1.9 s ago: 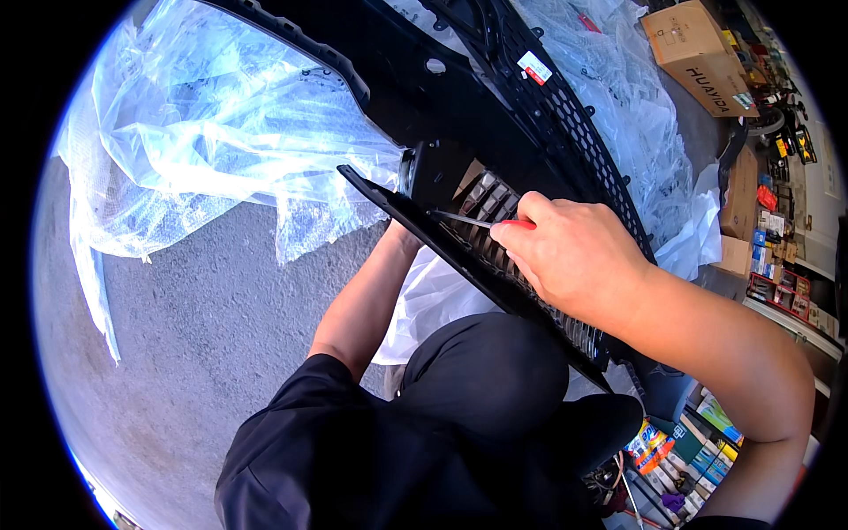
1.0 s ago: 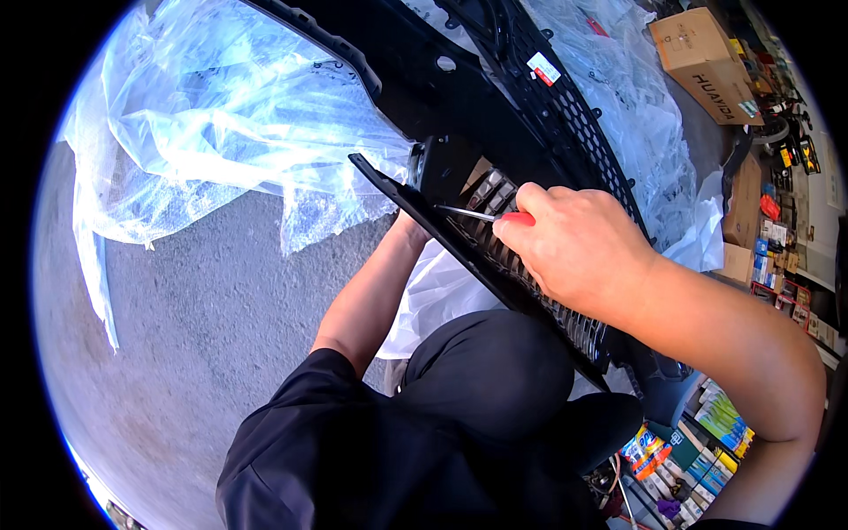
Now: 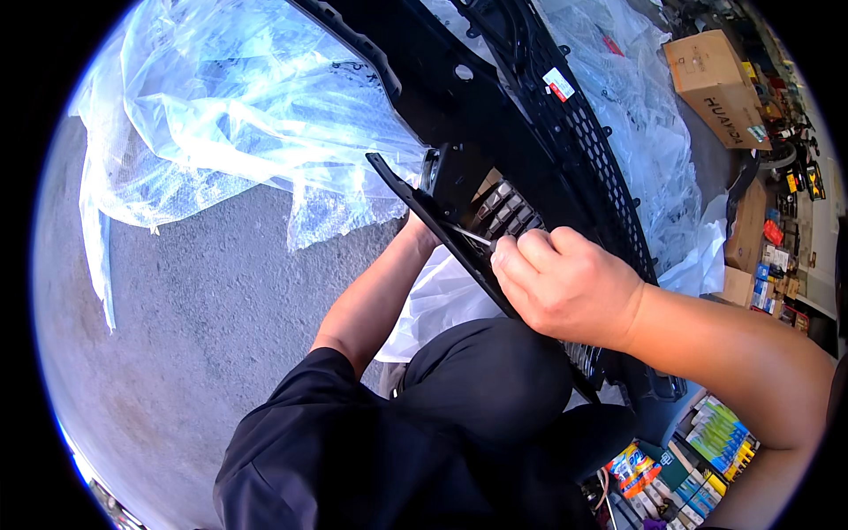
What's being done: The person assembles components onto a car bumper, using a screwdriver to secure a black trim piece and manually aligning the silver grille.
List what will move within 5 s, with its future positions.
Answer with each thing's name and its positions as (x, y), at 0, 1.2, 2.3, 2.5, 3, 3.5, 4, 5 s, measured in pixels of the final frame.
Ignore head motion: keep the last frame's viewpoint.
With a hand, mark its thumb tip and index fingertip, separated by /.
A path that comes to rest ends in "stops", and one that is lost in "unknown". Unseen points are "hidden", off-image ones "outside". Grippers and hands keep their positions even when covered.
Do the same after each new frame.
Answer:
red-handled screwdriver: (488, 244) (497, 230) (501, 226) (500, 229) (471, 220) (493, 220) stops
black car bumper with silver grille: (556, 207) (555, 191) hidden hidden (549, 175) (553, 182) (555, 162) (560, 185)
right hand: (525, 277)/(520, 255) (537, 264)/(531, 245) (541, 250)/(529, 237) (535, 253)/(527, 240) (528, 256)/(519, 232) (542, 258)/(528, 230) (519, 261)/(517, 248) (531, 274)/(530, 259)

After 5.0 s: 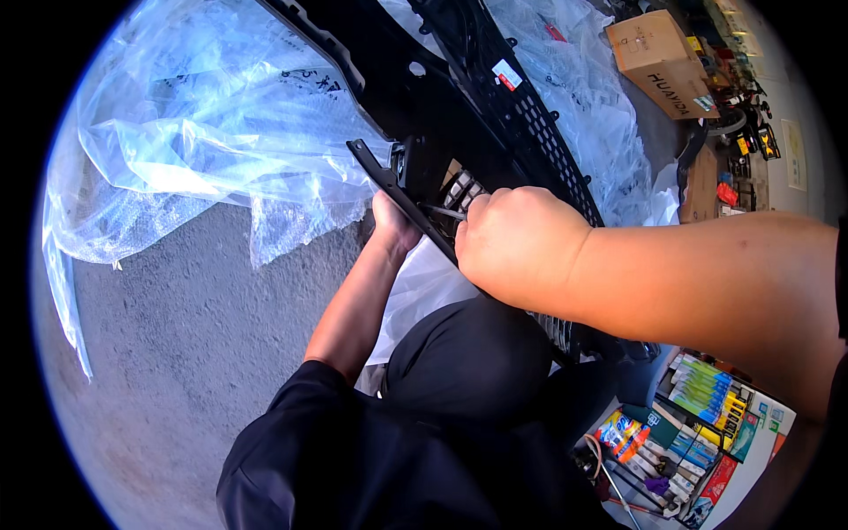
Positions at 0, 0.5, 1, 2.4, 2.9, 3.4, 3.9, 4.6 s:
red-handled screwdriver: (457, 215) (454, 213) (442, 212) hidden (435, 211) (549, 174) (608, 316) (608, 350)
black car bumper with silver grille: (514, 172) (511, 169) (506, 163) (509, 167) (511, 171) (527, 204) (540, 213) (565, 249)
left hand: (398, 177)/(426, 167) (394, 177)/(424, 166) (394, 180)/(422, 169) (400, 177)/(430, 167) (395, 179)/(421, 168) (360, 201)/(392, 192) (381, 233)/(389, 231) (409, 233)/(413, 232)
right hand: (501, 258)/(498, 244) (499, 247)/(496, 234) (489, 240)/(488, 238) (490, 258)/(483, 235) (485, 243)/(482, 230) (566, 206)/(572, 191) (615, 339)/(623, 320) (610, 372)/(619, 361)

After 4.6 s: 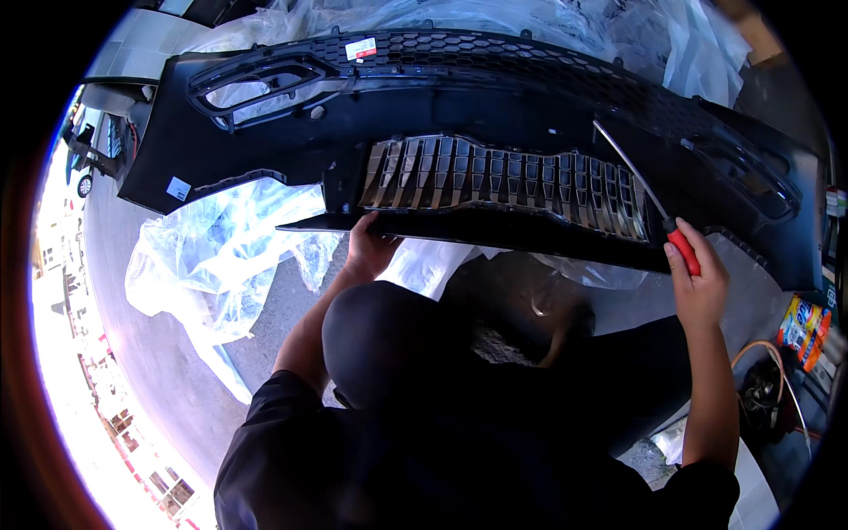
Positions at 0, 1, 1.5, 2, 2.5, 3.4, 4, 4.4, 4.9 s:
red-handled screwdriver: (660, 212) (688, 209) (537, 338) (478, 296) stops
black car bumper with silver grille: (490, 126) (526, 126) (502, 131) (492, 134) (495, 137) (494, 133) (488, 137) (486, 135) (478, 135)
left hand: (374, 212)/(389, 207) (406, 218)/(418, 202) (412, 230)/(415, 210) (423, 249)/(424, 230) (423, 256)/(425, 238) (417, 235)/(424, 224) (424, 237)/(429, 229) (426, 231)/(431, 221) (433, 238)/(437, 232)
right hand: (671, 246)/(679, 222) (691, 240)/(699, 217) (558, 337)/(549, 323) (522, 257)/(517, 252) (520, 260)/(516, 255) (522, 257)/(518, 263) (507, 257)/(502, 279) (422, 211)/(415, 183) (413, 213)/(416, 202)

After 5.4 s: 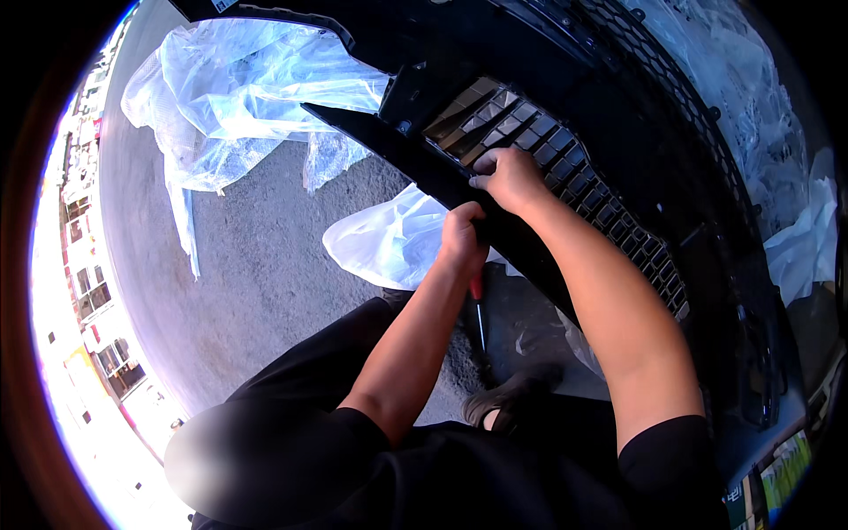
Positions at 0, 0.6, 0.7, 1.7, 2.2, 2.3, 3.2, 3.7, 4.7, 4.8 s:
black car bumper with silver grille: (603, 152) (607, 167) (611, 165) (628, 173) (622, 172) (632, 177) (603, 152) (607, 145) stops
left hand: (479, 211)/(486, 208) (463, 189)/(471, 187) (455, 185)/(464, 182) (445, 168)/(455, 153) (459, 190)/(470, 182) (476, 186)/(486, 180) (489, 198)/(491, 196) stops
right hand: (475, 181)/(482, 166) (708, 330)/(713, 317) (729, 360)/(734, 348) (656, 373)/(656, 374) (722, 394)/(722, 385) (726, 330)/(722, 315) (481, 167)/(483, 161) stops

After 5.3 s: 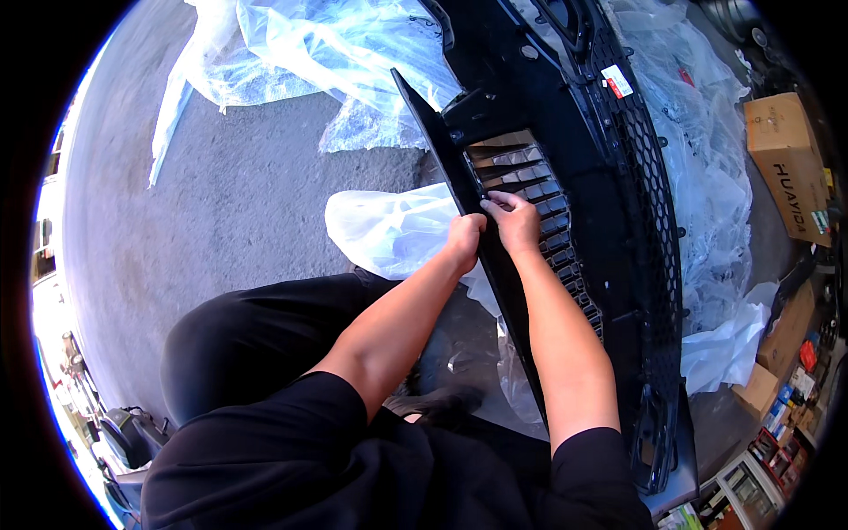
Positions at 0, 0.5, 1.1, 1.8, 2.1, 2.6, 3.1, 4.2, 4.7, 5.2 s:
red-handled screwdriver: hidden hidden (432, 345) (550, 342) (566, 169) (543, 162) (545, 167) (550, 166) (547, 170) (511, 173)
black car bumper with silver grille: (594, 225) (591, 237) (595, 243) (593, 243) (587, 248) (586, 256) (583, 255) (584, 255) (582, 255) (592, 267)
right hand: (486, 203)/(493, 195) (479, 302)/(483, 300) (423, 296)/(442, 277) (587, 336)/(610, 306) (594, 157)/(625, 135) (560, 146)/(582, 124) (559, 155)/(581, 133) (570, 153)/(596, 132) (562, 156)/(585, 136) (505, 175)/(520, 153)

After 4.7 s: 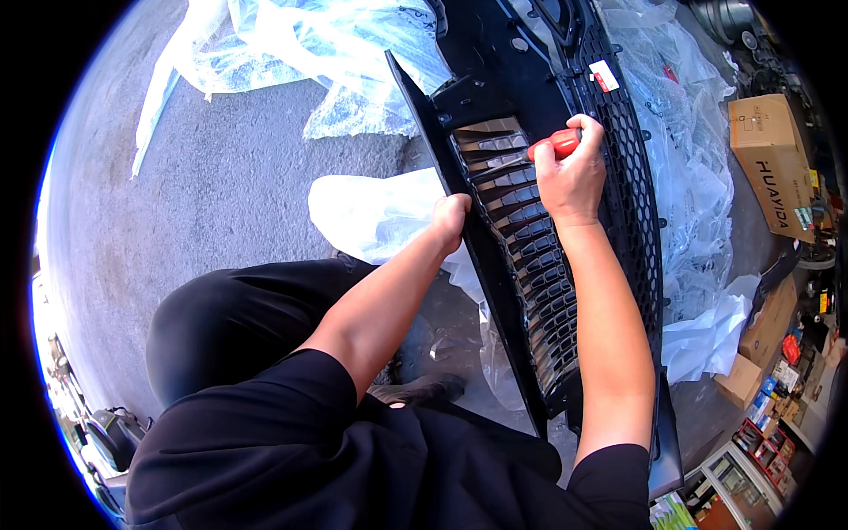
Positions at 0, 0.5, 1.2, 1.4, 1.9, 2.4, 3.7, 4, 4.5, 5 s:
red-handled screwdriver: (531, 154) (497, 156) (506, 137) (493, 158) (511, 168) (488, 153) (500, 176) (499, 172) (492, 177) (487, 178)
black car bumper with silver grille: (564, 241) (574, 252) (579, 241) (579, 243) (585, 241) (584, 245) (585, 264) (585, 262) (592, 261) (571, 237)
left hand: (468, 207)/(470, 208) (468, 206)/(467, 207) (468, 204)/(469, 209) (467, 205)/(468, 210) (471, 207)/(473, 211) (473, 209)/(477, 208) (479, 211)/(481, 197) (479, 202)/(484, 194) (420, 155)/(474, 165) (446, 164)/(477, 167)
right hand: (547, 141)/(570, 122) (492, 155)/(507, 135) (501, 131)/(518, 127) (491, 129)/(515, 131) (528, 176)/(532, 166) (508, 182)/(515, 174) (525, 194)/(526, 185) (524, 187)/(523, 182) (517, 195)/(518, 192) (500, 200)/(507, 198)

